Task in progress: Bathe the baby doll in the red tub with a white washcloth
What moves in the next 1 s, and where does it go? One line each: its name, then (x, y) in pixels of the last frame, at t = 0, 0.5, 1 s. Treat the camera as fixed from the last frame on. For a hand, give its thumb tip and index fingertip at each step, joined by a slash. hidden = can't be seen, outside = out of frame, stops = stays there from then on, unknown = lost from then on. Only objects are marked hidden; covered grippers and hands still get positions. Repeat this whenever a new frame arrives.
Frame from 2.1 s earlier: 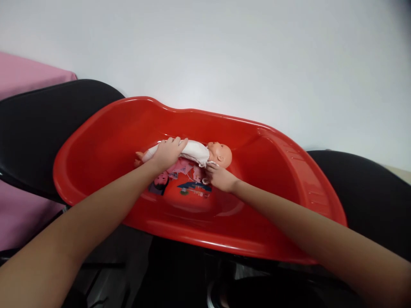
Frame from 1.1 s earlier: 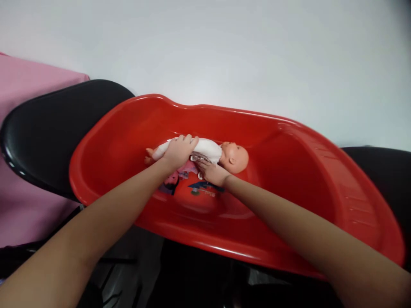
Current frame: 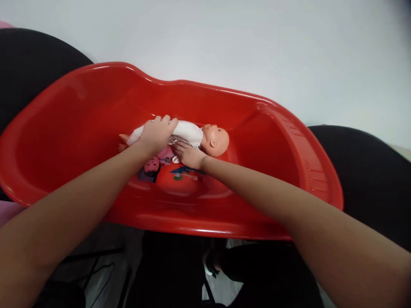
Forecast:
white washcloth: (176, 147) (187, 158) (165, 155)
right hand: (178, 157)/(173, 152) (185, 174)/(184, 172) (165, 153)/(165, 155)

